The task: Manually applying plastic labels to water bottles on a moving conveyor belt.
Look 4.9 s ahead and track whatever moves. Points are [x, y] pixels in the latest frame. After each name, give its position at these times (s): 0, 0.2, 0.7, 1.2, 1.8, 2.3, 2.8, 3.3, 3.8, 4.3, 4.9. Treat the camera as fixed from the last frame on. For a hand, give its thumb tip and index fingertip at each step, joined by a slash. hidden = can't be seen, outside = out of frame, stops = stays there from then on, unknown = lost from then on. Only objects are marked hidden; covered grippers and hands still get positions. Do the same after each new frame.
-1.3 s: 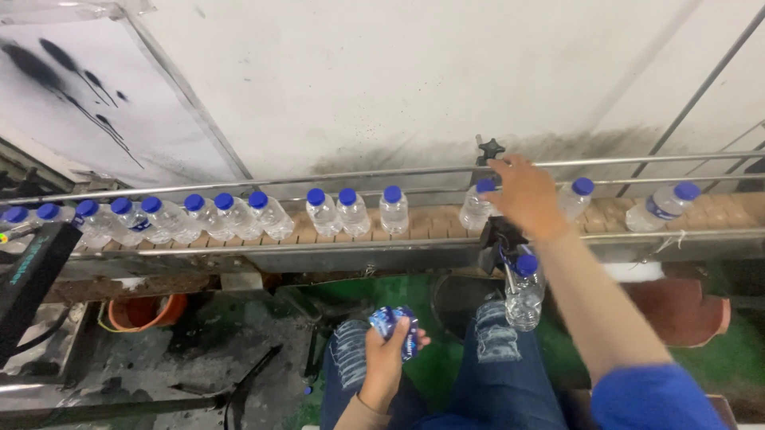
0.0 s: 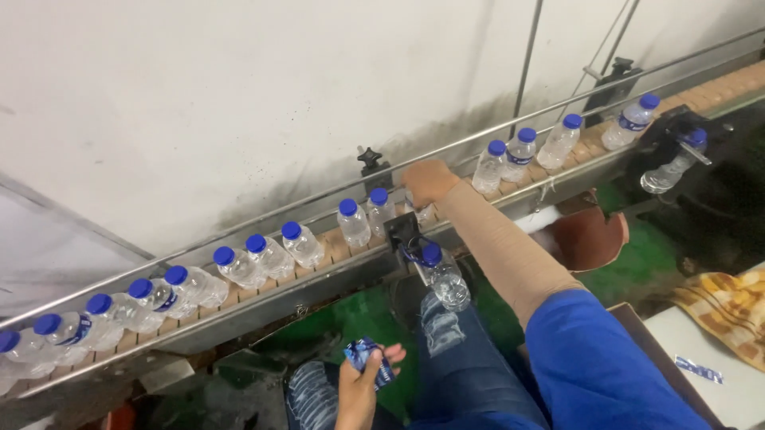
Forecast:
bunch of blue plastic labels: [369, 360] [356, 358] [361, 350] [372, 355] [369, 359] [366, 351] [380, 368] [385, 363] [407, 341] [402, 349] [396, 358]
blue plastic sleeve label: [415, 201] [441, 191] [593, 131] [593, 131] [593, 131] [593, 131] [593, 131] [593, 131] hidden hidden hidden
blue plastic sleeve label: hidden hidden [372, 335] [427, 187] [467, 184] [594, 135] stops
blue plastic sleeve label: hidden hidden hidden hidden hidden [397, 345] [517, 139] [549, 159] [618, 127] stops
blue plastic sleeve label: hidden hidden hidden hidden hidden hidden hidden hidden [421, 330] [433, 249] [510, 160]
left hand: [377, 344]/[387, 347] [367, 344]/[381, 354] [370, 340]/[377, 337] [376, 344]/[384, 341] [377, 351]/[387, 355] [384, 349]/[384, 344] [380, 355]/[388, 354] [382, 343]/[401, 331] [413, 336]/[397, 301] [416, 334]/[397, 303] [413, 344]/[398, 318]
right hand: [415, 206]/[400, 186] [409, 213]/[398, 189] [379, 334]/[378, 334] [422, 203]/[421, 206] [463, 197]/[455, 169] [395, 357]/[396, 353] [506, 141]/[509, 136] [535, 167]/[537, 139] [406, 343]/[409, 337] [448, 249]/[443, 253] [510, 175]/[505, 149]

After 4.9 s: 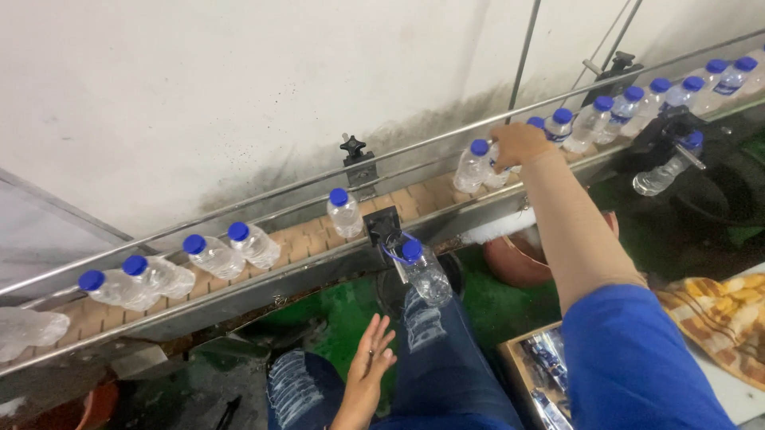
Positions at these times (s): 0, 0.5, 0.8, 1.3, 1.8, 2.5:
bunch of blue plastic labels: [369, 356] [408, 336] [393, 342] [365, 354] hidden hidden
blue plastic sleeve label: [497, 158] [536, 153] [536, 153] hidden hidden hidden
clear water bottle with blue cap: [216, 257] [216, 257] [216, 257] [216, 257] [379, 173] [342, 378]
left hand: [387, 343]/[375, 315] [399, 354]/[384, 328] [396, 367]/[371, 357] [377, 384]/[358, 357] [327, 387]/[326, 369] [312, 384]/[314, 382]
right hand: [498, 172]/[494, 145] [432, 299]/[383, 285] [411, 387]/[357, 352] [367, 335]/[347, 314] [386, 166]/[403, 168] [349, 348]/[364, 361]

